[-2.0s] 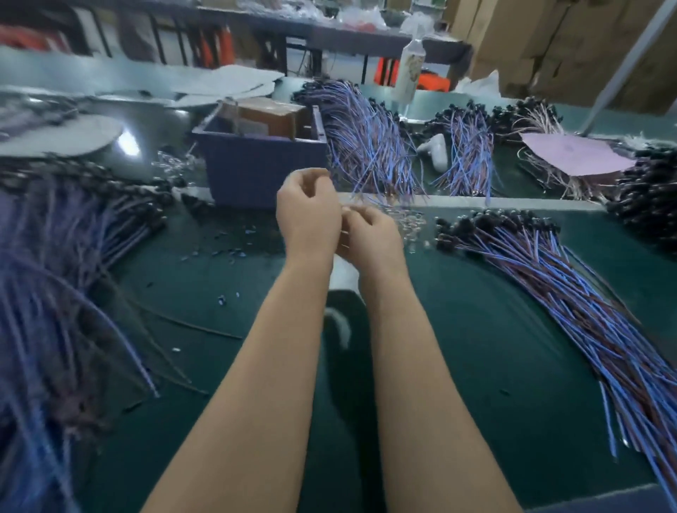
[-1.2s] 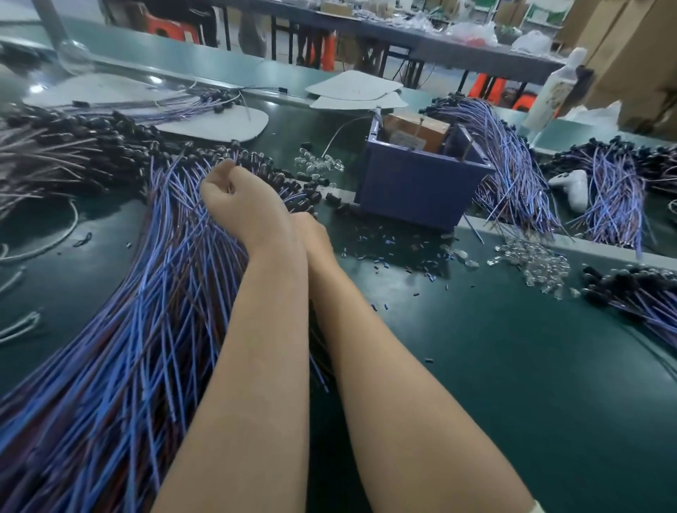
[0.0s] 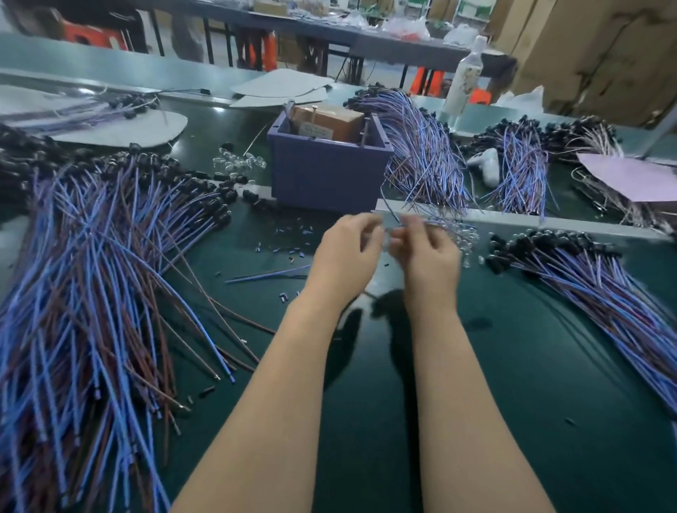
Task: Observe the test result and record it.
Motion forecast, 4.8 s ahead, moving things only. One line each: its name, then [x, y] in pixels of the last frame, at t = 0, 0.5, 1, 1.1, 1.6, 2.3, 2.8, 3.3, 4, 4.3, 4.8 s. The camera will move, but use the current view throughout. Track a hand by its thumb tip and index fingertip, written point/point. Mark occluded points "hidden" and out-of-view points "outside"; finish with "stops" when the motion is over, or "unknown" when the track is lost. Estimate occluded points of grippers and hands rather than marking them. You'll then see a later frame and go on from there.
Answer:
blue and brown cable with black bulb socket: [372, 241] [402, 235] [462, 229] [477, 233] [470, 230] [470, 231] [464, 231] [466, 235] [489, 233] [484, 235] [420, 248]
left hand: [379, 227]/[385, 224] [375, 236]/[380, 240] [355, 230]/[360, 238] [337, 225]/[342, 235] [352, 215]/[360, 229] [350, 219]/[350, 234] [343, 215]/[346, 231] [335, 215]/[341, 232] [316, 215]/[327, 226] [338, 221]/[339, 211] [348, 213]/[359, 216]
right hand: [408, 218]/[399, 223] [417, 217]/[396, 231] [409, 224]/[403, 226] [431, 225]/[426, 228] [410, 222]/[403, 224] [415, 224]/[408, 225] [408, 224]/[402, 227] [404, 225]/[397, 227] [429, 228]/[422, 231] [422, 228]/[415, 230] [366, 216]/[354, 234]

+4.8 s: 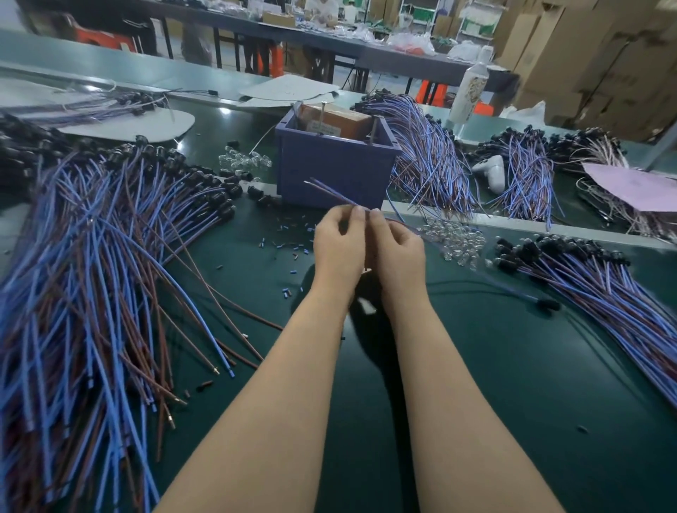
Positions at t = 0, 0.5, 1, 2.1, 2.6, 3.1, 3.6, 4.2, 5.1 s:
blue and brown cable with black bulb socket: [426, 246] [377, 265] [381, 266] [386, 269] [387, 269] [387, 269] [387, 270] [607, 172] [639, 316]
left hand: [354, 210]/[365, 213] [311, 208]/[318, 204] [322, 205]/[328, 204] [330, 213]/[327, 194] [332, 216]/[332, 196] [335, 214]/[334, 195] [339, 212]/[343, 201] [559, 141]/[555, 127] [588, 297]/[592, 285]
right hand: [372, 214]/[359, 231] [347, 231]/[341, 235] [350, 229]/[343, 229] [376, 225]/[381, 201] [375, 230]/[379, 207] [372, 230]/[371, 207] [370, 226]/[364, 217] [634, 156]/[597, 167] [645, 311]/[633, 300]

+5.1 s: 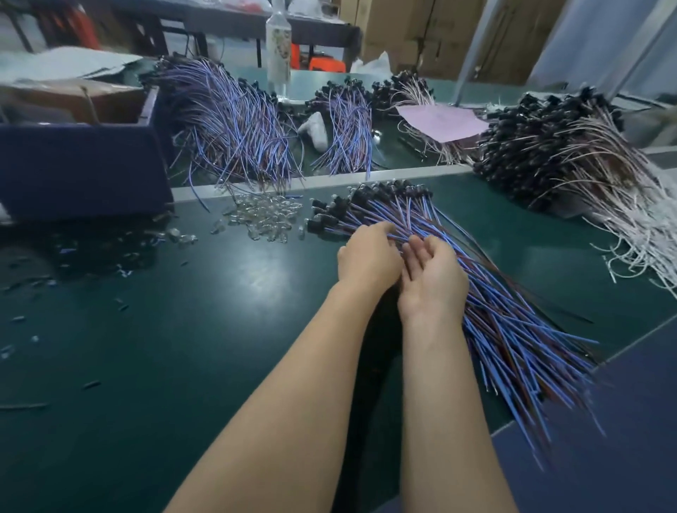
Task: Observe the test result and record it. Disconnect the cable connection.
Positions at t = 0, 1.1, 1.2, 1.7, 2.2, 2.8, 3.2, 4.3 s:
blue and brown cable with black bulb socket: hidden hidden hidden hidden [13, 214] [79, 290] [149, 246] [245, 191]
left hand: [389, 240]/[394, 226] outside outside outside outside/[18, 249] [110, 213]/[133, 233] [137, 239]/[149, 254] [135, 243]/[143, 245]
right hand: [423, 241]/[415, 234] outside outside outside [37, 185]/[51, 187] [192, 196]/[176, 226] [252, 202]/[233, 206] [197, 209]/[190, 213]

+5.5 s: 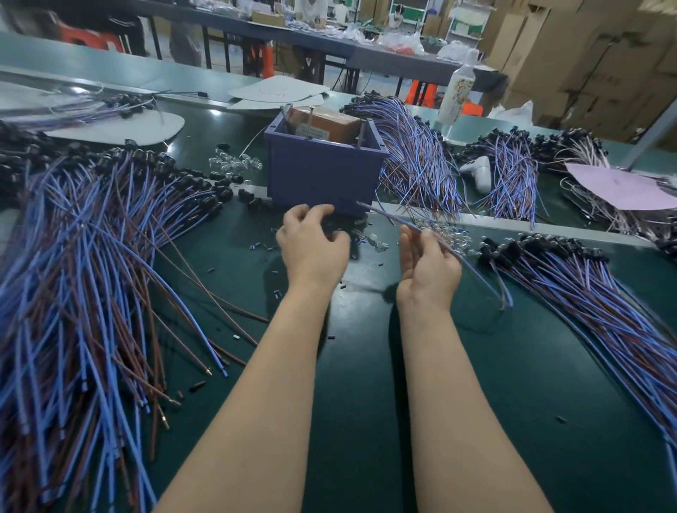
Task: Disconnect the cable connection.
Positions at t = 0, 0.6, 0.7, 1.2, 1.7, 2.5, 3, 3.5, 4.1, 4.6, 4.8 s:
blue and brown cable with black bulb socket: [460, 259] [342, 228] [348, 235] [361, 273] [370, 279] stops
left hand: [333, 229]/[332, 209] [283, 212]/[295, 208] [287, 211]/[299, 208] [347, 219]/[352, 222] [333, 206]/[337, 211] [332, 216]/[336, 220] [333, 217]/[337, 221] [333, 216]/[337, 221] [334, 216]/[338, 222] [334, 216]/[338, 221] [344, 215]/[352, 216]
right hand: [420, 229]/[418, 231] [346, 206]/[340, 213] [337, 225]/[334, 228] [345, 232]/[334, 235] [366, 237]/[373, 215] [358, 242]/[356, 221] [357, 242]/[355, 221] [356, 243]/[354, 223] [356, 244]/[354, 223] [357, 241]/[354, 222] [358, 237]/[350, 228]

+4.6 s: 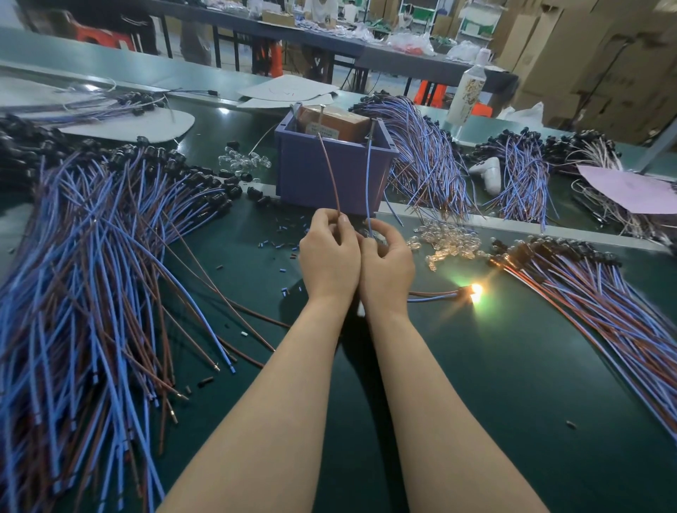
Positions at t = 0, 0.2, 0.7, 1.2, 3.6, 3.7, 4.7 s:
blue and brown cable with black bulb socket: [377, 277] [379, 277] [565, 179] [668, 306] hidden hidden hidden
left hand: [342, 215]/[346, 220] [352, 214]/[360, 216] [508, 161]/[503, 168] [624, 255]/[625, 251] [190, 132]/[190, 119] [188, 135]/[187, 122] [376, 236]/[378, 239]
right hand: [364, 240]/[362, 221] [366, 237]/[358, 227] [545, 171]/[515, 191] outside unknown

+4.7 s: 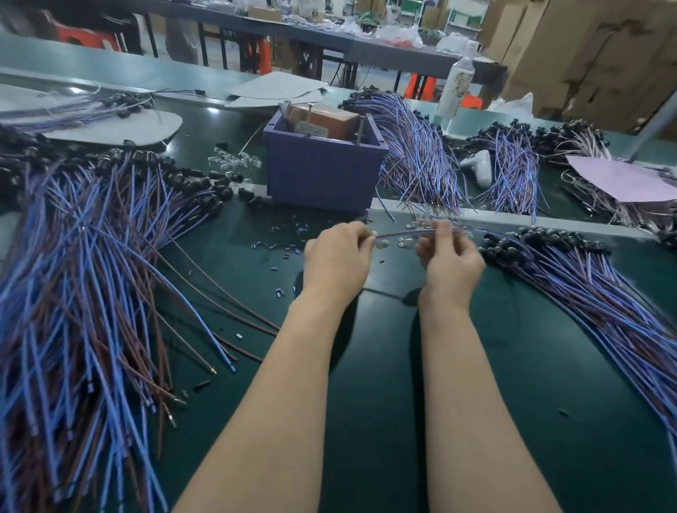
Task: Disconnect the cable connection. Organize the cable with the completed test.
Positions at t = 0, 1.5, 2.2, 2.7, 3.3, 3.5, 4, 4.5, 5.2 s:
blue and brown cable with black bulb socket: [400, 233] [471, 238] [489, 248] [449, 269] [359, 241] [369, 259] [373, 276] stops
left hand: [370, 232]/[371, 235] [366, 230]/[373, 242] [346, 236]/[355, 253] [381, 222]/[385, 230] [286, 199]/[302, 200] [339, 212]/[348, 215] [322, 207]/[329, 210] [329, 215]/[323, 197] [323, 214]/[319, 191]
right hand: [442, 221]/[433, 225] [410, 226]/[404, 228] [430, 231]/[427, 231] [374, 223]/[373, 222] [348, 234]/[343, 234] [355, 230]/[343, 240] [384, 231]/[385, 218] [379, 235]/[385, 208] [386, 223]/[380, 214]

